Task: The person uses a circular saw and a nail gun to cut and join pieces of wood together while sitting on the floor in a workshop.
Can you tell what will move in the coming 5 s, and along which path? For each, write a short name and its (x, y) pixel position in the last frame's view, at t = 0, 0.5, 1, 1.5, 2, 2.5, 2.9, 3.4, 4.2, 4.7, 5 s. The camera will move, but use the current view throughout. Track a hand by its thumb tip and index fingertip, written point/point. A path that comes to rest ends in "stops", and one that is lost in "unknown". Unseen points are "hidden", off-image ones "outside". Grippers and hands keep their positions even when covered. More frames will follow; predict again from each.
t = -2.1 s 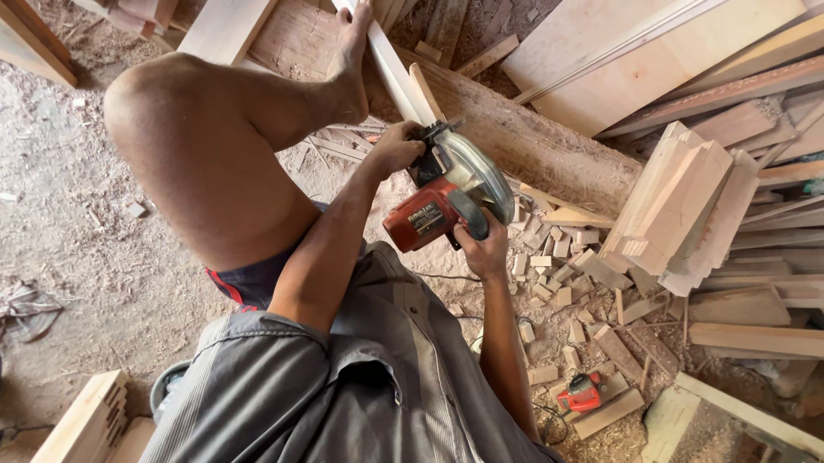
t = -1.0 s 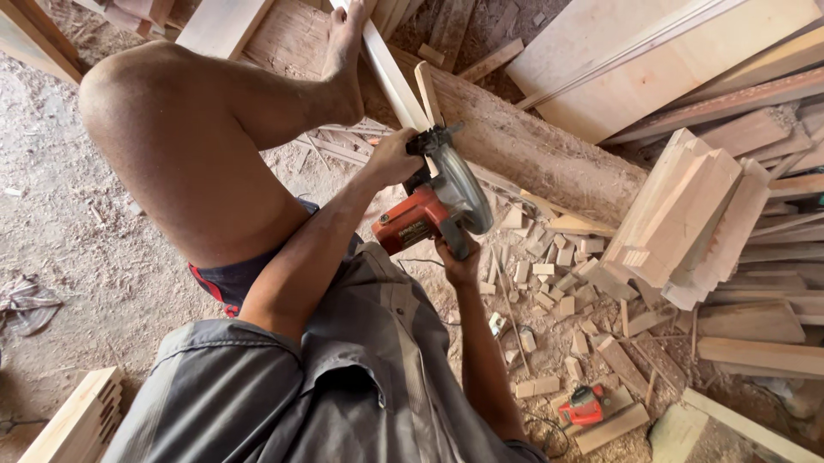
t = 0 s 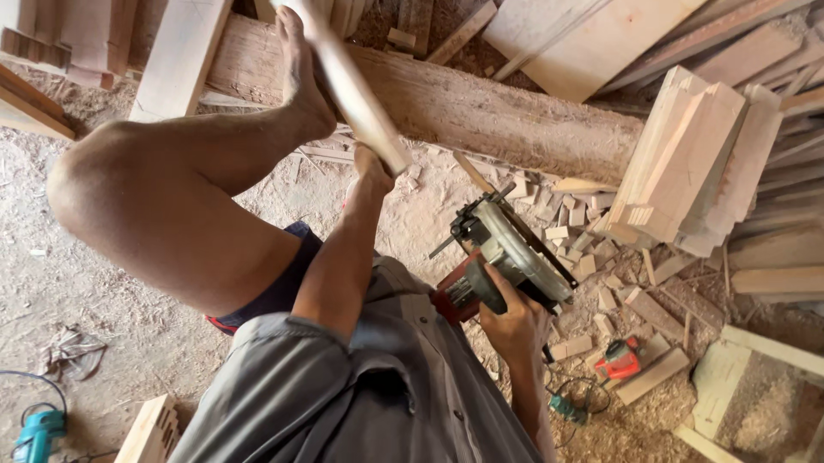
red and silver circular saw: (500, 261) (497, 249) (433, 199) (432, 190) (426, 181) (438, 198) (419, 180) (413, 185) (464, 240) (486, 249) (484, 249)
pale slotted wooden plank: (345, 84) (341, 79) (336, 80) (336, 80) (336, 80) (336, 80) (336, 80) (336, 80) (323, 72) (332, 59) (332, 28)
left hand: (366, 138)/(380, 139) (375, 136)/(375, 137) (392, 161)/(387, 137) (392, 154)/(395, 135) (386, 143)/(389, 129) (400, 160)/(392, 132) (383, 145)/(386, 131) (377, 147)/(375, 128) (381, 118)/(370, 120) (324, 85)/(353, 98) (319, 42)/(320, 25)
right hand: (490, 295)/(492, 266) (492, 283)/(495, 258) (445, 230)/(446, 211) (443, 221)/(446, 213) (434, 208)/(440, 205) (447, 230)/(453, 224) (431, 213)/(436, 207) (427, 222)/(431, 212) (461, 267)/(462, 237) (469, 281)/(469, 253) (468, 281)/(468, 249)

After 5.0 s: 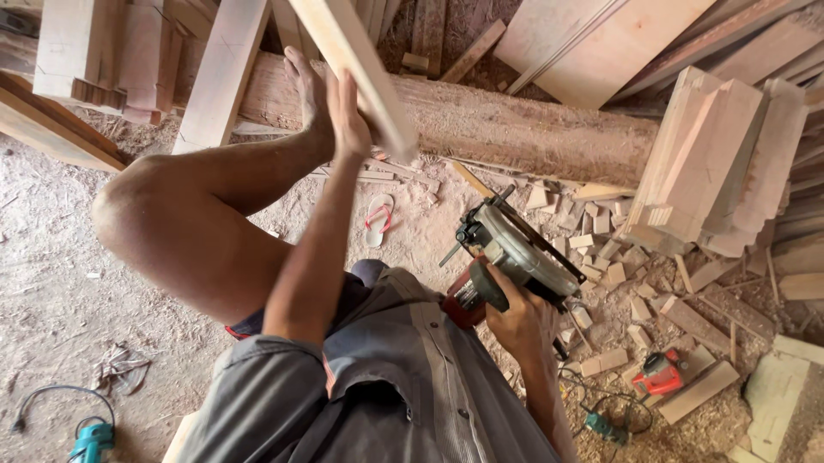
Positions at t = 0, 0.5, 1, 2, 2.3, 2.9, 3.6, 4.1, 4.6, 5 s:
red and silver circular saw: (507, 264) (508, 262) (461, 224) (429, 189) (425, 186) (440, 195) (418, 195) (449, 232) (482, 260) (482, 260)
pale slotted wooden plank: (354, 58) (353, 77) (343, 87) (327, 107) (327, 107) (327, 107) (327, 107) (318, 92) (327, 91) (327, 86)
left hand: (342, 71)/(344, 55) (399, 96)/(407, 89) (403, 162)/(403, 145) (398, 157)/(403, 143) (395, 153)/(399, 137) (402, 165)/(404, 148) (388, 162)/(387, 138) (387, 136)/(370, 138) (356, 134)/(373, 131) (370, 142)/(376, 144)
right hand: (492, 296)/(492, 264) (504, 297)/(503, 265) (472, 254)/(476, 232) (443, 218)/(448, 213) (436, 215)/(441, 210) (445, 226)/(447, 214) (438, 230)/(443, 222) (458, 260)/(457, 229) (471, 289)/(471, 260) (469, 290)/(471, 264)

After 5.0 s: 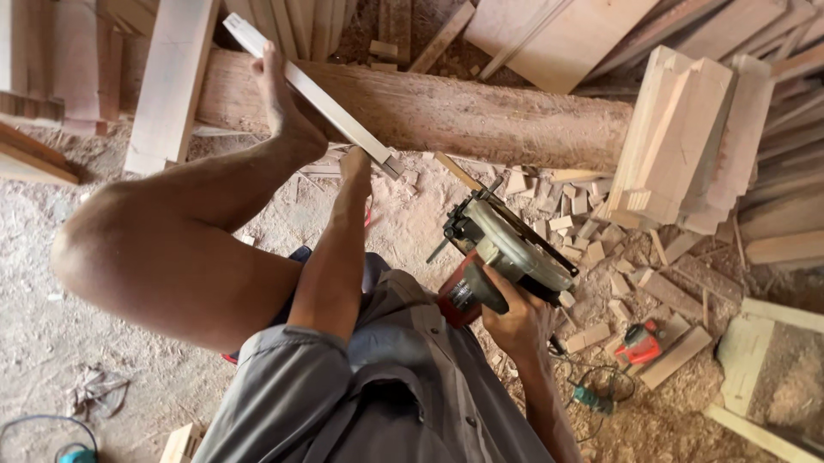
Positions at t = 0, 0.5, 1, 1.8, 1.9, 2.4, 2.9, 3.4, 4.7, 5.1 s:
red and silver circular saw: (500, 260) (423, 216) (417, 195) (418, 206) (418, 205) (398, 199) (393, 204) (485, 274) (499, 265) (482, 269)
pale slotted wooden plank: (315, 95) (304, 107) (304, 107) (304, 107) (304, 107) (304, 107) (304, 107) (304, 107) (328, 84) (345, 123)
left hand: (362, 146)/(367, 146) (381, 175)/(371, 149) (374, 162)/(372, 140) (379, 173)/(373, 148) (378, 174)/(373, 149) (360, 168)/(355, 143) (360, 175)/(347, 143) (353, 135)/(342, 139) (313, 99)/(347, 117) (324, 121)/(360, 132)
right hand: (489, 291)/(489, 265) (435, 243)/(437, 226) (430, 225)/(435, 219) (432, 236)/(435, 227) (432, 236)/(435, 226) (418, 232)/(421, 229) (415, 238)/(417, 227) (480, 303)/(478, 276) (478, 306)/(476, 261) (460, 307)/(459, 266)

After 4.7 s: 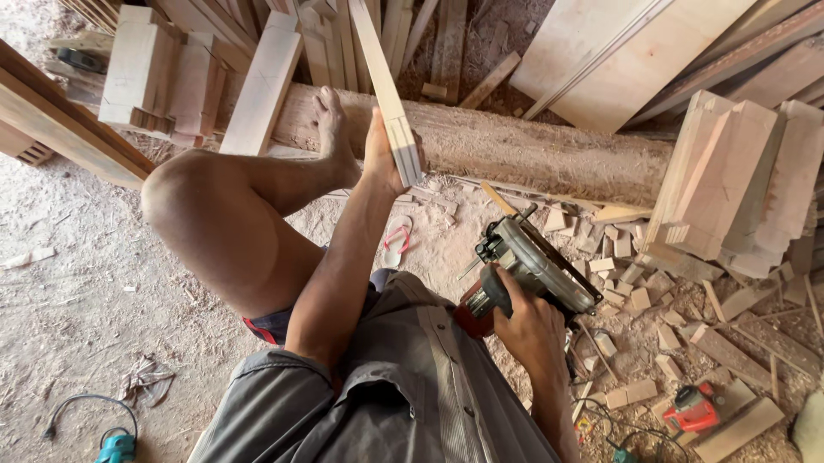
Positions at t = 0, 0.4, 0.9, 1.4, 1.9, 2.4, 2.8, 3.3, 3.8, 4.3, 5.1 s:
red and silver circular saw: (525, 273) (509, 275) (503, 308) (504, 324) (519, 366) (515, 413) (504, 434) (519, 407) (567, 373) (542, 347) (528, 327)
pale slotted wooden plank: (385, 87) (395, 124) (386, 90) (429, 116) (575, 170) (537, 266) (781, 230) (787, 249) stops
pale slotted wooden plank: (263, 90) (263, 90) (263, 90) (263, 90) (263, 90) (263, 90) (263, 90) (263, 90) (263, 90) (272, 86) (381, 146)
left hand: (374, 105)/(400, 122) (381, 126)/(410, 138) (380, 123)/(419, 131) (433, 149)/(431, 114) (532, 234)/(551, 151) (523, 259)/(519, 236) (731, 237)/(703, 216) (443, 170)/(440, 168) (322, 166)/(279, 127) (277, 110)/(280, 118) (430, 183)/(428, 187)
right hand: (500, 310)/(503, 265) (482, 310)/(487, 270) (480, 332)/(483, 292) (490, 345)/(498, 309) (505, 381)/(525, 355) (494, 418)/(514, 396) (489, 437)/(510, 418) (501, 413)/(519, 392) (549, 388)/(565, 358) (530, 366)/(542, 330) (528, 354)/(536, 321)

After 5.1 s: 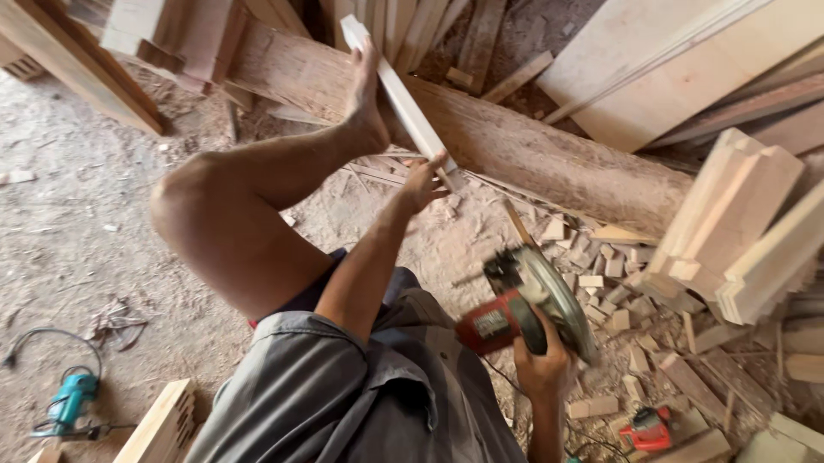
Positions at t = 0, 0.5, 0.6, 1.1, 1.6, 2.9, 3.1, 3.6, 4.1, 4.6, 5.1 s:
red and silver circular saw: (525, 306) (475, 227) (477, 224) (477, 219) (469, 213) (460, 217) (456, 218) (494, 257) (538, 286) (517, 263) (473, 218)
left hand: (443, 150)/(439, 155) (447, 187)/(447, 163) (445, 186)/(448, 163) (443, 179)/(450, 161) (441, 171)/(449, 156) (434, 179)/(436, 158) (435, 182)/(435, 157) (444, 151)/(431, 160) (423, 161)/(433, 156) (422, 164)/(423, 156) (440, 184)/(438, 158)
right hand: (522, 332)/(535, 301) (482, 259)/(487, 235) (483, 256)/(490, 238) (484, 249)/(488, 245) (478, 245)/(482, 239) (474, 253)/(478, 248) (465, 253)/(468, 245) (498, 289)/(500, 263) (522, 316)/(529, 292) (521, 295)/(527, 270) (480, 247)/(483, 232)

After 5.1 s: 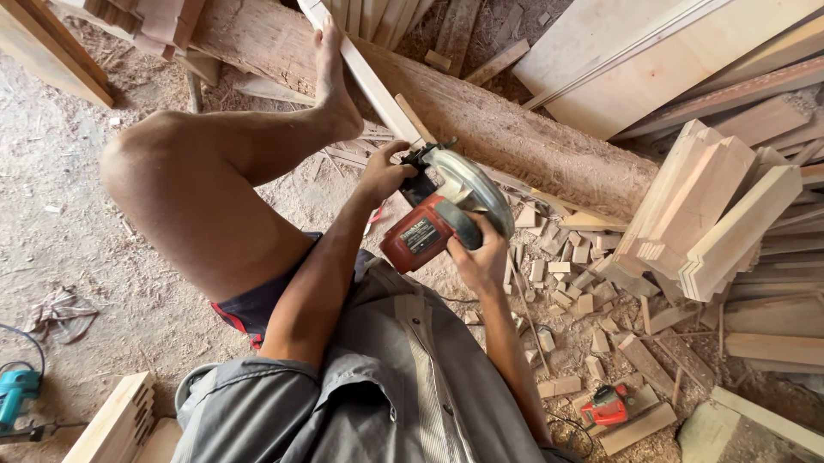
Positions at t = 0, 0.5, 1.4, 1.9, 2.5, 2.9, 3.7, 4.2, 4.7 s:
red and silver circular saw: (445, 208) (453, 202) (439, 193) (450, 208) (432, 197) (433, 205) (489, 263) stops
pale slotted wooden plank: (364, 75) (364, 75) (364, 75) (364, 75) (364, 75) (364, 75) (355, 69) (374, 48) (380, 21)
left hand: (412, 173)/(409, 146) (414, 165)/(415, 140) (407, 156)/(413, 141) (413, 172)/(412, 147) (400, 158)/(401, 136) (401, 155)/(398, 138) (349, 101)/(381, 118) (350, 59)/(392, 70) (410, 40)/(400, 31)
right hand: (453, 237)/(456, 222) (463, 229)/(467, 225) (451, 222)/(455, 221) (458, 239)/(460, 231) (450, 233)/(455, 220) (449, 243)/(452, 224) (470, 292)/(476, 267) stops

